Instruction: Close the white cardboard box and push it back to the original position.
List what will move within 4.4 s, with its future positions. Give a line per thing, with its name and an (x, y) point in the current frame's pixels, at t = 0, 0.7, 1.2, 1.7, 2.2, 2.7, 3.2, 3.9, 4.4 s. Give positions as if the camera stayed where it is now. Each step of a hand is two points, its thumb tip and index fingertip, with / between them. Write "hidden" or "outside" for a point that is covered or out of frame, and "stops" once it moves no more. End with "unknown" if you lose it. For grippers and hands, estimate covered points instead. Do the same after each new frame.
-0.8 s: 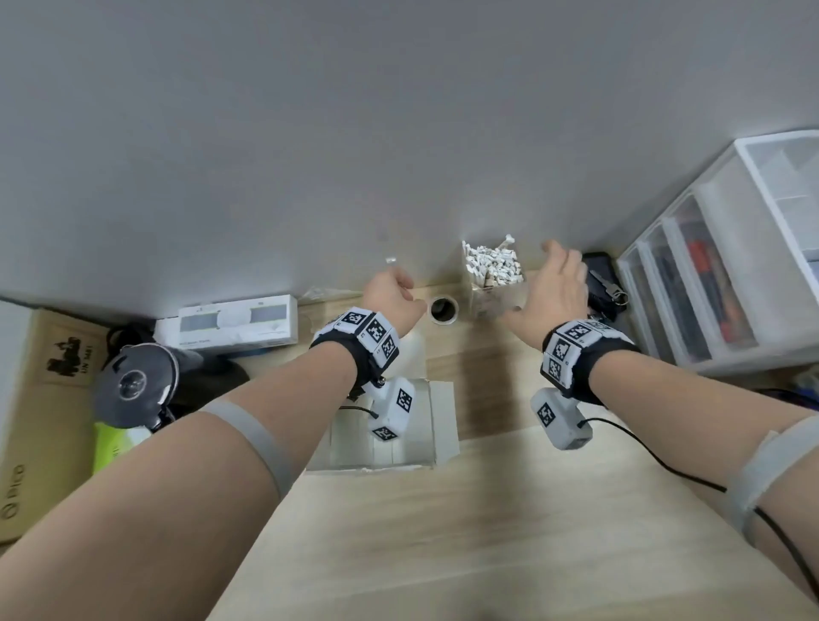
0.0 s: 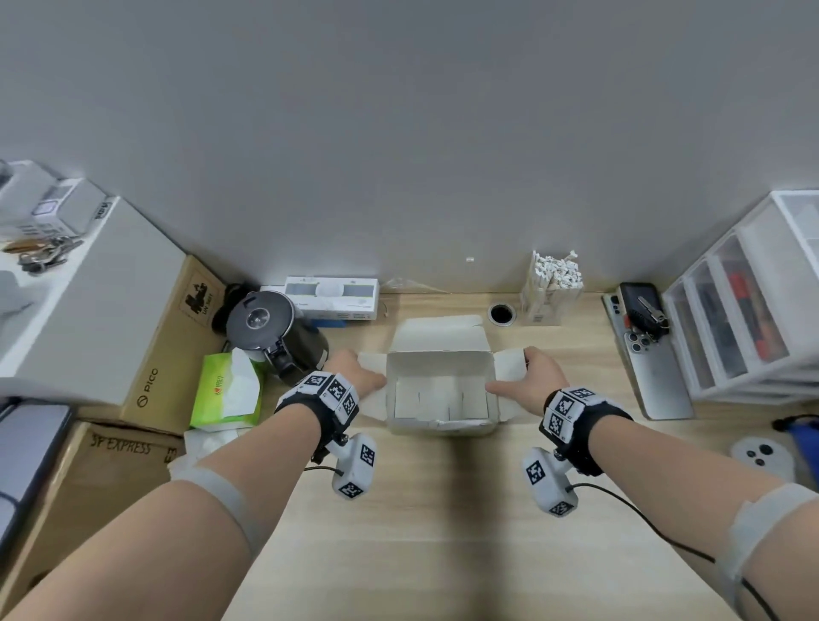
left hand: (387, 379)/(368, 379) (400, 375)/(380, 341) (401, 353)/(394, 330) (416, 386)/(413, 336) (419, 420)/(400, 341) (417, 419)/(402, 351) (417, 422)/(402, 351) (408, 414)/(403, 352) (408, 414)/(401, 351)
right hand: (486, 383)/(511, 362) (478, 351)/(499, 324) (491, 353)/(490, 334) (480, 377)/(479, 331) (482, 425)/(491, 344) (488, 418)/(489, 348) stops

